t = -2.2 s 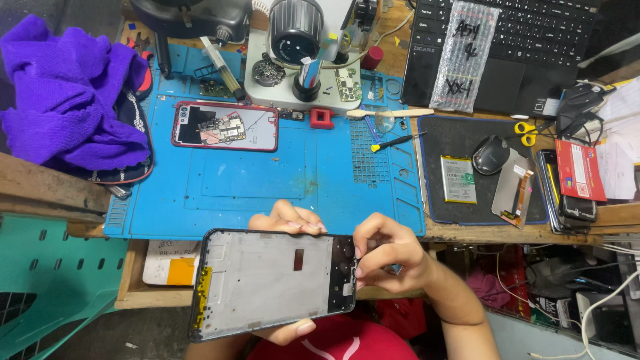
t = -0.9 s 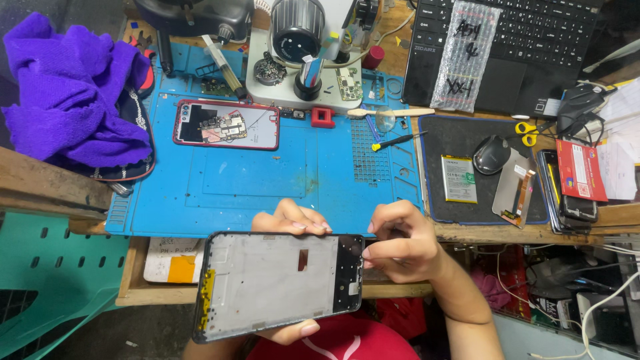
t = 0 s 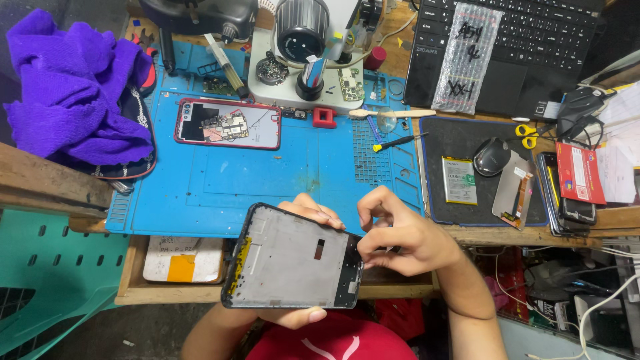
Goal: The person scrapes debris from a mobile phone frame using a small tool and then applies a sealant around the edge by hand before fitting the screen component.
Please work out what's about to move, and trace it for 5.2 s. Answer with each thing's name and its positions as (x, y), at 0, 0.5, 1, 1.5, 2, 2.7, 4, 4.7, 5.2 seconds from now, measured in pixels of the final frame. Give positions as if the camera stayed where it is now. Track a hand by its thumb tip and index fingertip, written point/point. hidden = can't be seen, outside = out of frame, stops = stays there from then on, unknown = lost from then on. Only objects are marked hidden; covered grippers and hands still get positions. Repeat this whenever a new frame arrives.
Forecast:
black and grey phone frame: (292, 262) (296, 276) (291, 270) (302, 261) (302, 268) (279, 264) (287, 207) (276, 193) (275, 192)
thin metal scraping tool: (390, 249) (394, 248) (394, 237) (393, 226) (378, 250) (388, 218) (385, 192) (391, 196) (386, 188)
left hand: (325, 312)/(321, 220) (328, 323)/(326, 232) (322, 326)/(323, 231) (330, 315)/(327, 222) (338, 308)/(322, 218) (324, 275)/(291, 210) (310, 238)/(295, 184) (293, 214)/(285, 167) (291, 211)/(280, 161)
right hand: (366, 267)/(366, 257) (366, 270)/(367, 261) (368, 273)/(373, 255) (379, 252)/(362, 248) (365, 240)/(363, 241) (366, 212)/(368, 206) (330, 208)/(319, 199) (326, 198)/(322, 182) (323, 205)/(323, 197)

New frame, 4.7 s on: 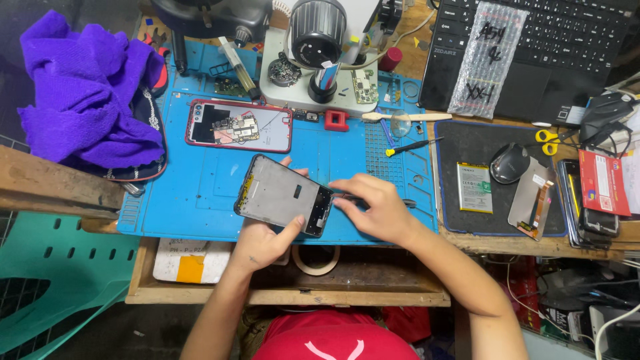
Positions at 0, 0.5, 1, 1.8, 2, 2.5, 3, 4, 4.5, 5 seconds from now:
black and grey phone frame: (284, 196) (283, 194) (281, 202) (285, 215) (286, 213) (285, 211) (284, 211) (283, 214) (284, 218) (288, 225)
left hand: (301, 218)/(294, 170) (299, 214)/(289, 163) (309, 219)/(276, 158) (322, 240)/(279, 174) (323, 239)/(286, 175) (322, 239)/(299, 183) (321, 237)/(287, 174) (318, 237)/(281, 179) (319, 238)/(301, 189) (319, 234)/(281, 197)
right hand: (335, 201)/(331, 185) (331, 208)/(331, 200) (343, 192)/(346, 185) (338, 210)/(332, 203) (338, 212)/(332, 205) (337, 210)/(330, 205) (337, 206)/(329, 201) (338, 212)/(328, 205) stops

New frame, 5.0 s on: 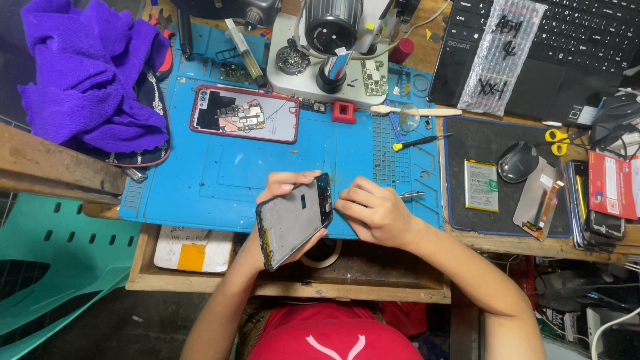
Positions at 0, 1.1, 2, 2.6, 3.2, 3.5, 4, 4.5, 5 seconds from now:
black and grey phone frame: (294, 219) (310, 228) (312, 232) (316, 248) (318, 234) (317, 241) stops
thin metal scraping tool: (404, 195) (406, 205) (406, 209) (408, 210) (414, 202) (407, 202) (406, 209) (407, 201) (406, 201)
left hand: (325, 228)/(289, 189) (334, 234)/(317, 191) (333, 237)/(319, 198) (334, 247)/(325, 234) (337, 227)/(323, 234) (337, 265)/(322, 253) (331, 257)/(319, 254) stops
right hand: (345, 211)/(336, 204) (345, 221)/(337, 206) (342, 225)/(336, 219) (343, 222)/(339, 217) (347, 204)/(344, 198) (340, 204)/(336, 198) (340, 212)/(333, 203) (339, 200)/(334, 192) (340, 202)/(335, 196)

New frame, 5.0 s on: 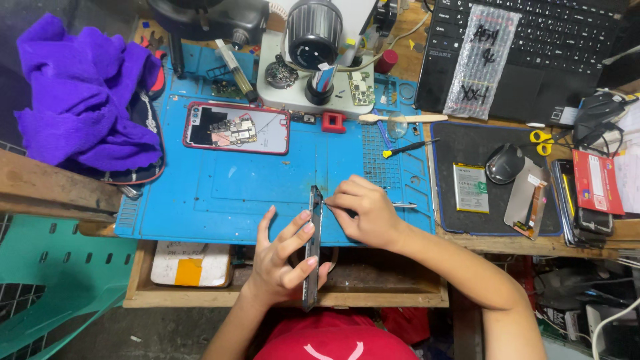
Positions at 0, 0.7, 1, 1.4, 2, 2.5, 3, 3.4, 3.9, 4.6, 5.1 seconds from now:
thin metal scraping tool: (397, 205) (394, 209) (395, 208) (394, 213) (395, 213) (397, 203) (397, 205) (395, 221) (394, 214) (396, 218) (398, 244)
right hand: (333, 208)/(328, 202) (334, 215)/(326, 208) (333, 210)/(328, 207) (333, 224)/(326, 218) (335, 220)/(326, 212) (334, 203)/(327, 198) (334, 208)/(328, 204) (333, 230)/(329, 226) (332, 220)/(326, 215) (333, 226)/(326, 221) (334, 260)/(331, 258)

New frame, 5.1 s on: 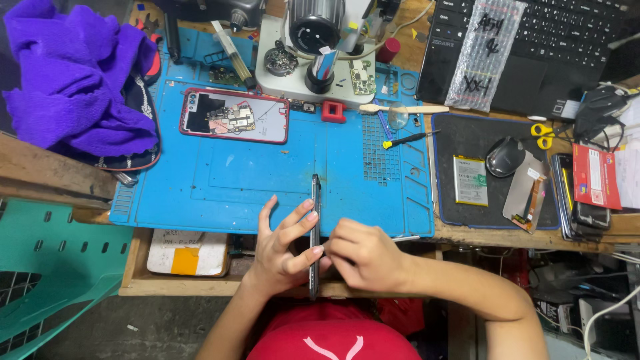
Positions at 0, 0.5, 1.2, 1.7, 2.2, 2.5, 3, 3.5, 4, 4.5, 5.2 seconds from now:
black and grey phone frame: (314, 237) (316, 235) (313, 200) (306, 200) stops
thin metal scraping tool: (398, 239) (397, 257) (413, 192) (389, 170) (386, 169) (386, 170) (385, 171) (387, 189) (390, 213) (385, 182) (393, 210)
left hand: (332, 258)/(321, 250) (329, 254)/(324, 250) (338, 239)/(325, 209) (330, 255)/(312, 214) stops
right hand: (333, 254)/(331, 253) (333, 277)/(327, 268) (342, 189)/(342, 185) (325, 186)/(322, 180) (319, 180)/(315, 174) (316, 178)/(313, 172) (320, 182)/(313, 175) (325, 205)/(318, 195) (329, 235)/(321, 228) (322, 199)/(319, 193) (329, 223)/(325, 218)

